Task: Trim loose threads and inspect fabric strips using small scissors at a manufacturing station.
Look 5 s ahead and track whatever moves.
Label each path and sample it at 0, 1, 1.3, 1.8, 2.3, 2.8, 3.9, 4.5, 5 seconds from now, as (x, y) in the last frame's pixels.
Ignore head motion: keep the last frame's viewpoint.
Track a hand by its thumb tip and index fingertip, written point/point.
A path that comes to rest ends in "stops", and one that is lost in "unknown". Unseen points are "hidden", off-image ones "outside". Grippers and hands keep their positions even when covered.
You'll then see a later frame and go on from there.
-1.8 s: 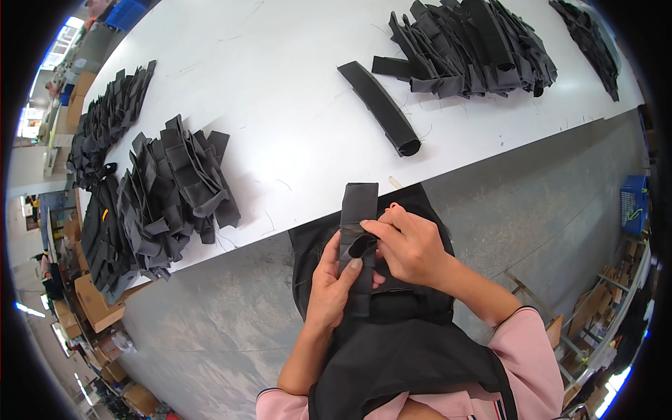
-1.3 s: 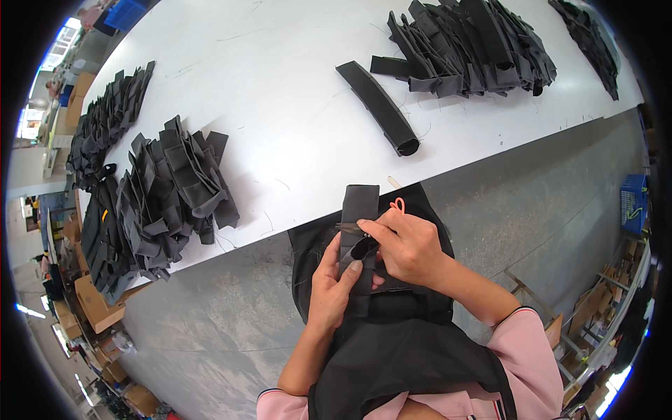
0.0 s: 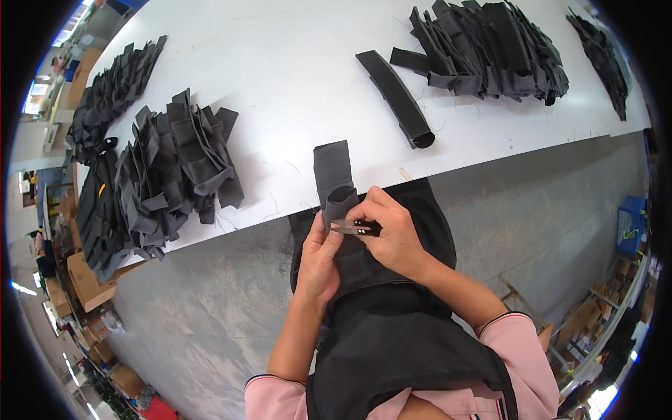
small thread scissors with orange cord: (357, 227) (374, 259) (377, 263) (365, 268) (368, 272) (369, 274) (382, 254) (387, 254) (372, 258)
left hand: (331, 220)/(334, 207) (319, 196)/(333, 189) (319, 198)/(335, 192) (317, 199)/(338, 191) (323, 203)/(343, 195) (323, 203)/(351, 198) (317, 198)/(333, 189) (329, 202)/(343, 194) (330, 206)/(346, 198)
right hand: (357, 226)/(350, 217) (382, 266)/(378, 252) (386, 267)/(380, 255) (372, 272)/(369, 259) (378, 277)/(369, 264) (380, 278)/(377, 269) (387, 259)/(385, 243) (392, 258)/(390, 245) (377, 264)/(375, 251)

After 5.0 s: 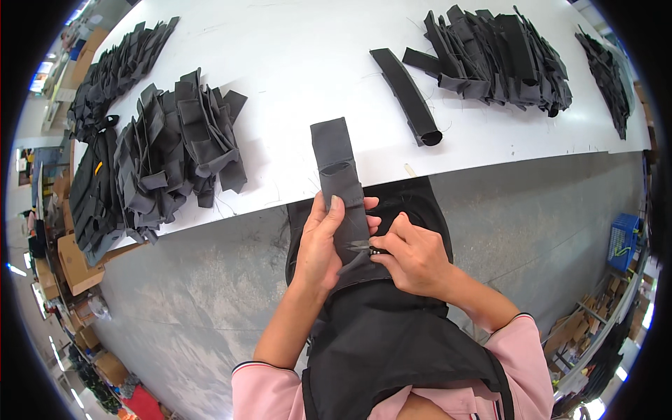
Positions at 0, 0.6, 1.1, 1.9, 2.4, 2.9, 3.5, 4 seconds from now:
dark gray fabric strip: (345, 205) (353, 213) (367, 235) (366, 238) (363, 241) (360, 248) stops
small thread scissors with orange cord: (374, 250) (396, 250) (390, 180) (397, 221) (415, 234) (401, 235) (404, 234) (392, 231)
left hand: (336, 194)/(351, 188) (350, 213)/(353, 191) (376, 245)/(370, 235) (368, 239)/(357, 238) (367, 239)/(365, 224) (364, 236)/(362, 223) (367, 240)/(365, 224) (370, 244)/(369, 227)
right hand: (378, 256)/(378, 243) (387, 245)/(382, 221) (375, 187)/(376, 189) (397, 224)/(395, 206) (403, 243)/(409, 223) (400, 242)/(405, 226) (400, 241)/(404, 227) (389, 238)/(393, 226)

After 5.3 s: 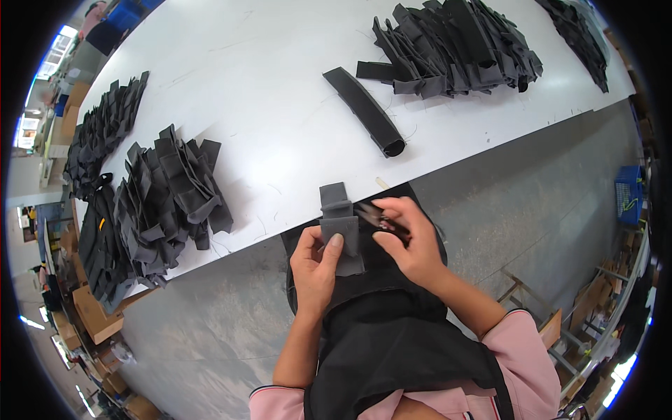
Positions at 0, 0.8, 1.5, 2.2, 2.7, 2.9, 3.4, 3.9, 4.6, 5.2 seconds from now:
dark gray fabric strip: (340, 229) (348, 231) (347, 232) (349, 234) (351, 233) (348, 233) (333, 234) (338, 242) (337, 243) (333, 238)
small thread scissors with orange cord: (383, 223) (376, 228) (368, 232) (368, 234) (368, 240) (348, 199) (377, 242) (375, 243) (376, 237) (371, 247)
left hand: (341, 236)/(339, 232) (348, 237)/(344, 231) (351, 240)/(347, 233) (353, 243)/(349, 236) (342, 226)/(345, 237) (341, 226)/(348, 217) (329, 217)/(330, 211) (338, 223)/(341, 217) (339, 223)/(343, 218) (333, 218)/(340, 217)
right hand: (372, 229)/(375, 213) (377, 234)/(373, 216) (375, 241)/(368, 221) (377, 240)/(367, 224) (359, 235)/(354, 217) (337, 206)/(335, 215) (377, 250)/(377, 232) (381, 248)/(374, 234) (381, 245)/(375, 238) (377, 252)/(370, 236)

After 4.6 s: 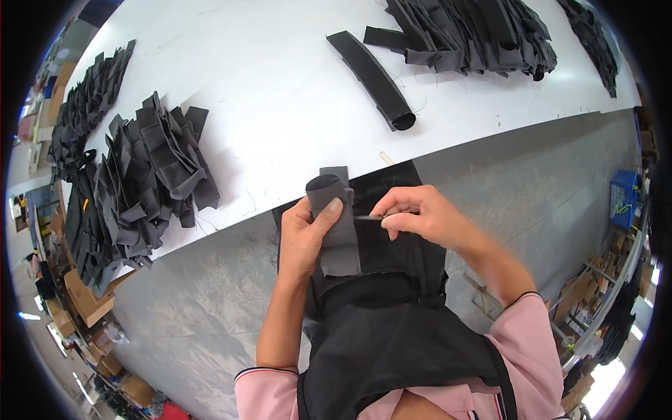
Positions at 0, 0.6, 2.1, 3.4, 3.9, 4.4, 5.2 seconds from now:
dark gray fabric strip: (336, 224) (333, 218) (341, 223) (219, 201) (115, 176) stops
small thread scissors with orange cord: (379, 217) (374, 229) (375, 237) (418, 168) (371, 80) (371, 155) (350, 173)
dark gray fabric strip: (374, 80) (374, 80) (374, 80) (374, 80) (368, 78) (328, 157) (321, 216)
left hand: (339, 201)/(342, 194) (333, 194)/(340, 193) (344, 200)/(351, 197) (198, 216)/(207, 200) (92, 240)/(84, 221) (341, 165)/(337, 135) (298, 186)/(322, 192)
right hand: (385, 227)/(377, 219) (379, 235)/(374, 217) (378, 246)/(384, 233) (404, 164)/(395, 162) (364, 92)/(381, 68) (347, 182)/(340, 161) (345, 199)/(336, 184)

